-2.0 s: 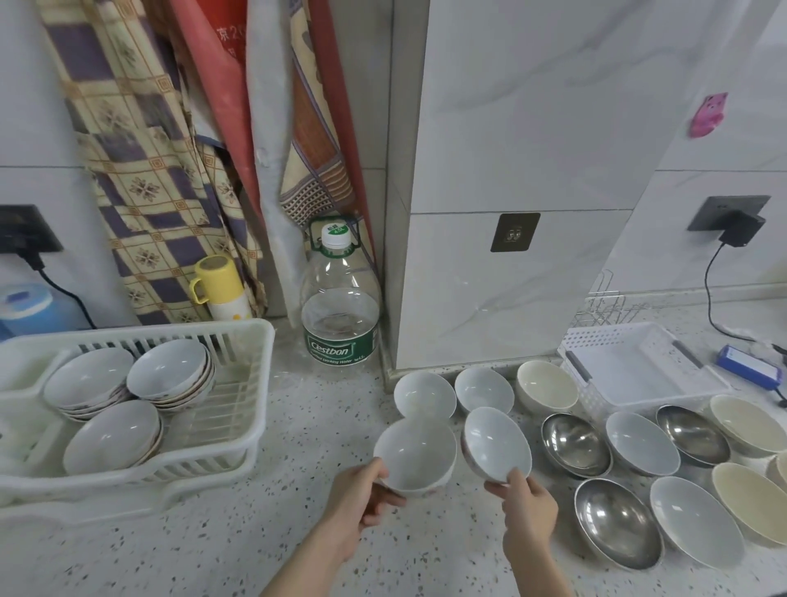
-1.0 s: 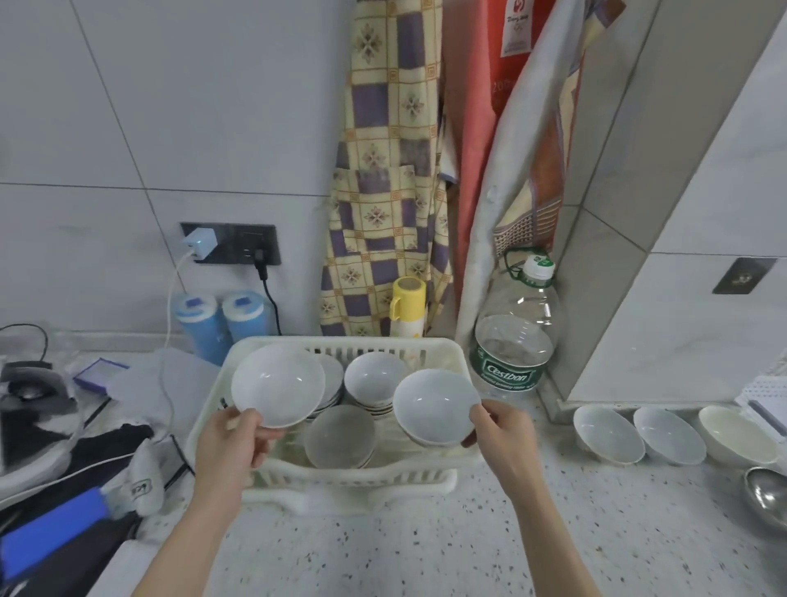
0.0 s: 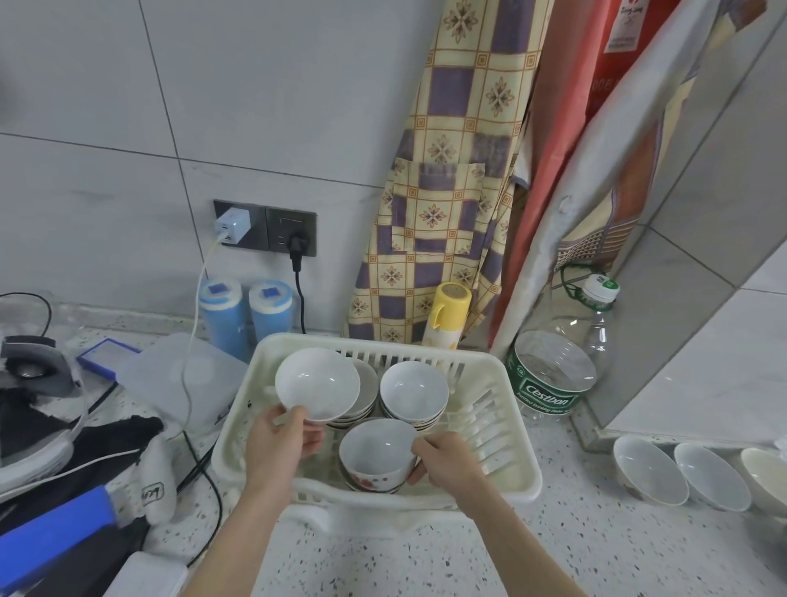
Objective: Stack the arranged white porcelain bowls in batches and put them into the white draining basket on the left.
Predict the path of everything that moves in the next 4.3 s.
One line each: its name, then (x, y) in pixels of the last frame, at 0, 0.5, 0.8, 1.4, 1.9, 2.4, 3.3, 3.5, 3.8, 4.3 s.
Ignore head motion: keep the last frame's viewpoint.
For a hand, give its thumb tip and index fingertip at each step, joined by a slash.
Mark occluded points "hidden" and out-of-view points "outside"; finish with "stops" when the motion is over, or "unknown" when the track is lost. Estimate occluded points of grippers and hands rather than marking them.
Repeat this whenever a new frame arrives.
white porcelain bowl: (317, 384) (337, 394) (367, 429) (382, 447) stops
white porcelain bowl with red flowers: (379, 454) (375, 453) (388, 478) hidden hidden hidden hidden hidden hidden hidden
white porcelain bowl: (649, 471) (649, 471) (649, 471) (649, 471) (649, 471) (649, 471) (649, 471) (649, 471) (644, 471) (659, 457)
left hand: (300, 412)/(299, 404) (309, 422)/(316, 413) (328, 436)/(341, 442) (347, 442)/(352, 437) (338, 449)/(343, 445) (350, 441)/(334, 431) (628, 457)/(622, 467) (633, 471)/(631, 486) (632, 494)/(631, 492) (633, 480)/(637, 474)
right hand: (419, 453)/(417, 469) (405, 452)/(405, 441) (431, 418)/(414, 438) (424, 454)/(414, 465) (414, 447)/(414, 469) (403, 440)/(407, 438) (737, 506)/(719, 510) (741, 502)/(727, 510) (729, 512)/(717, 504) (728, 510)/(717, 513)

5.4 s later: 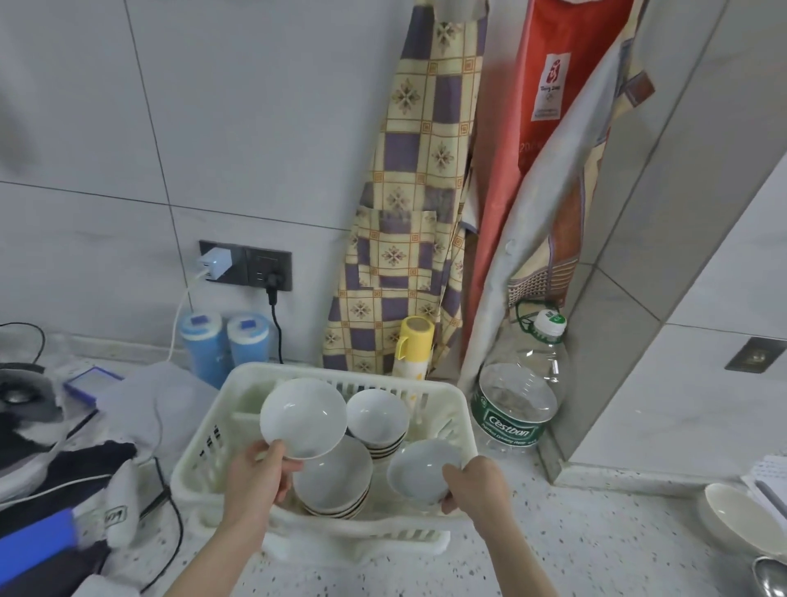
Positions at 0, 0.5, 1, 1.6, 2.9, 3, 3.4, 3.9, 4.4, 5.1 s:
white porcelain bowl: (303, 418) (308, 405) (320, 414) (327, 422) (420, 461) (418, 466) (414, 478) (414, 482) (408, 482) (391, 476)
white porcelain bowl: (424, 471) (406, 482) (403, 488) (400, 488) (418, 506) (418, 506) hidden hidden hidden hidden
left hand: (280, 449)/(290, 455) (288, 433)/(296, 437) (292, 439)/(296, 438) (296, 446)/(300, 442) (389, 463)/(382, 450) (389, 478)/(387, 462) (389, 484)/(375, 450) (391, 493)/(385, 468) (392, 494)/(387, 478) (462, 485)/(471, 487)
right hand: (455, 476)/(447, 495) (436, 490)/(437, 491) (441, 493)/(443, 481) (435, 479)/(437, 487) (448, 476)/(450, 470) (445, 477)/(449, 475) (439, 475)/(445, 483) (445, 495)/(443, 484) (445, 490)/(442, 483) (520, 493)/(510, 511)

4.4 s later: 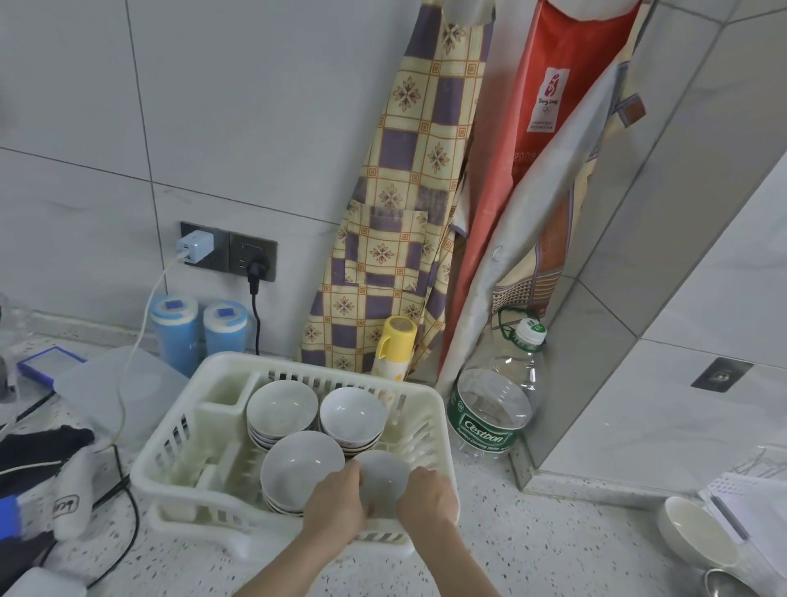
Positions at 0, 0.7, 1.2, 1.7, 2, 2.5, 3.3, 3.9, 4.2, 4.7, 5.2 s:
white porcelain bowl: hidden hidden outside outside outside outside outside (681, 591) (587, 585) (471, 549) (342, 483)
white porcelain bowl: hidden outside outside outside outside outside outside outside (727, 592) (619, 530) (480, 481)
left hand: (364, 494)/(360, 477) (436, 487)/(444, 489) outside outside outside outside outside outside outside (451, 580)/(453, 595) (318, 516)/(334, 536)
right hand: (417, 492)/(415, 485) (492, 497)/(481, 515) outside outside outside outside outside outside outside (597, 549)/(586, 564) (473, 500)/(473, 519)

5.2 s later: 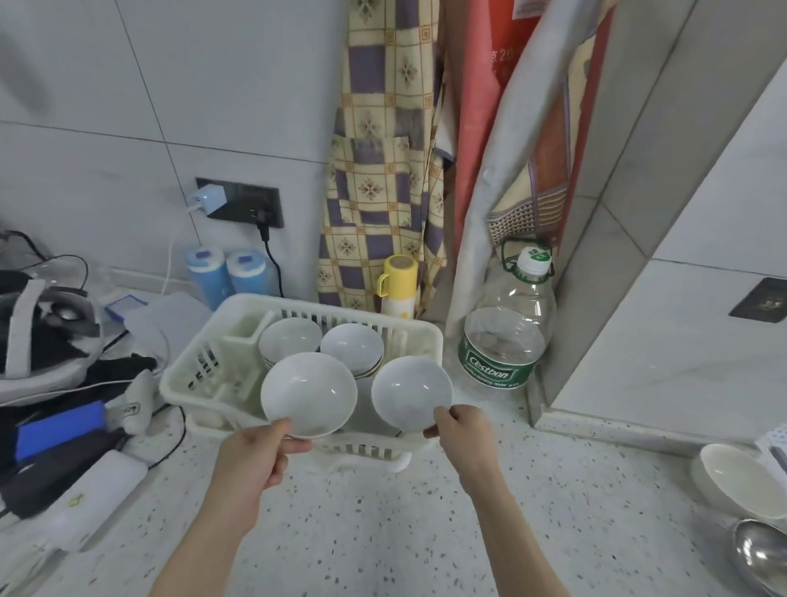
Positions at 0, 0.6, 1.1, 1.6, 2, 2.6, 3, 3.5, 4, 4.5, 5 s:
white porcelain bowl: (309, 394) (296, 346) (305, 350) (309, 353) (305, 352) (368, 384) (369, 394) (367, 400) (371, 399) (370, 397) (365, 396)
white porcelain bowl: (412, 393) (341, 387) (329, 387) (319, 389) (299, 396) (299, 396) hidden hidden hidden hidden hidden
left hand: (287, 419)/(303, 437) (281, 368)/(289, 384) (289, 369)/(297, 386) (291, 373)/(296, 382) (285, 369)/(291, 381) (337, 391)/(339, 408) (340, 387)/(343, 375) (337, 394)/(336, 397) (349, 388)/(345, 381) (354, 400)/(350, 385) (332, 389)/(335, 382)
right hand: (442, 420)/(437, 435) (402, 406)/(403, 412) (407, 419)/(406, 409) (405, 416)/(405, 392) (401, 393)/(413, 379) (397, 386)/(400, 384) (404, 410)/(403, 389) (399, 412)/(398, 395) (405, 405)/(403, 407) (408, 413)/(414, 397) (400, 403)/(397, 386)

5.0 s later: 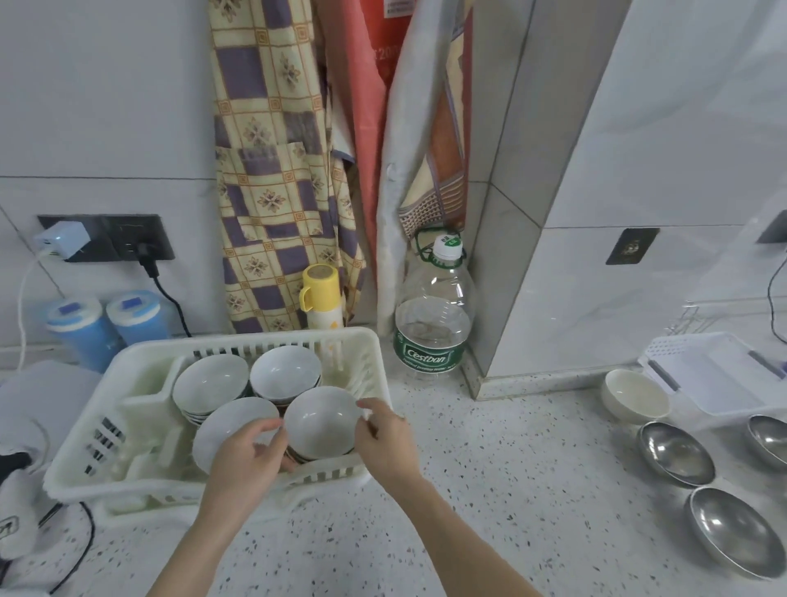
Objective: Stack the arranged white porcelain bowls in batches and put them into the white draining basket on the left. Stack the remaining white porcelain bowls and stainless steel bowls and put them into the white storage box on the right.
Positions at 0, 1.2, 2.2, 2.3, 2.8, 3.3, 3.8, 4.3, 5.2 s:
cream porcelain bowl: hidden outside outside outside outside outside outside (755, 364) (714, 353)
cream porcelain bowl: hidden outside outside outside outside outside outside (724, 370) (710, 360)
left hand: (287, 426)/(288, 418) (744, 538)/(753, 540) outside outside outside outside/(775, 441) (765, 426)/(745, 408) (724, 394)/(713, 386) (695, 380)/(684, 374)
right hand: (362, 419)/(353, 401) outside/(785, 469) outside outside outside outside outside (738, 379)/(727, 386) (712, 373)/(693, 368)

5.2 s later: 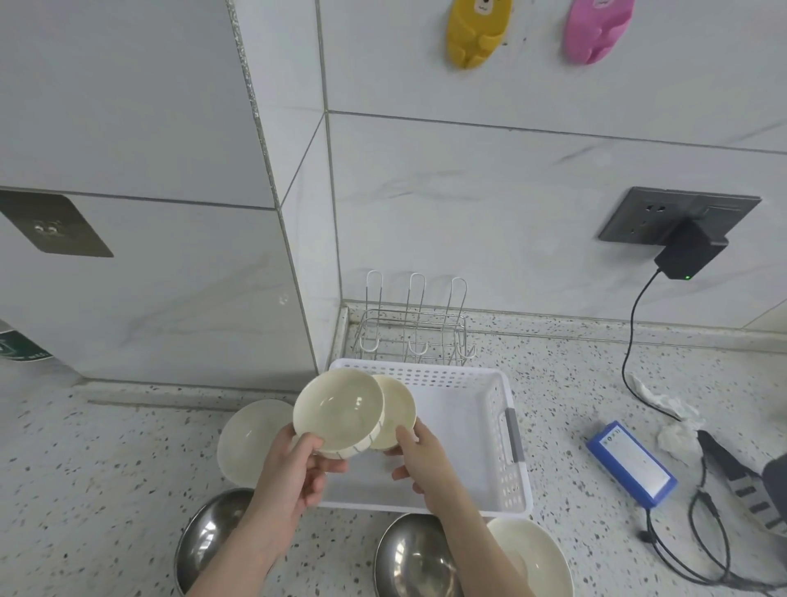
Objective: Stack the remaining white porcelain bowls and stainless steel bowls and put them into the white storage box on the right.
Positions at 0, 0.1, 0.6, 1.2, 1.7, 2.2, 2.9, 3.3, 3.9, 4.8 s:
cream porcelain bowl: (338, 412) (349, 408) (379, 404) (388, 402) (379, 407) (379, 410) (377, 408) stops
cream porcelain bowl: (392, 411) (398, 413) (394, 443) hidden hidden (376, 446) stops
off-white porcelain bowl: (252, 442) (252, 442) (252, 442) (252, 442) (252, 442) (252, 442) (252, 442) (252, 442) (252, 442) (251, 419)
left hand: (318, 442)/(324, 426) (328, 435)/(332, 422) (357, 424)/(357, 406) (365, 405)/(360, 389) (353, 423)/(346, 388) (357, 422)/(343, 386) (351, 422)/(342, 378) (350, 420)/(340, 374) (227, 445)/(207, 439) (216, 451)/(217, 448)
right hand: (402, 429)/(391, 414) (400, 426)/(393, 410) (439, 412)/(421, 404) (413, 420)/(418, 399) (408, 422)/(407, 405) (409, 419)/(409, 404) (398, 431)/(395, 422) (391, 433)/(390, 416) (413, 426)/(406, 417) (538, 521)/(534, 498)

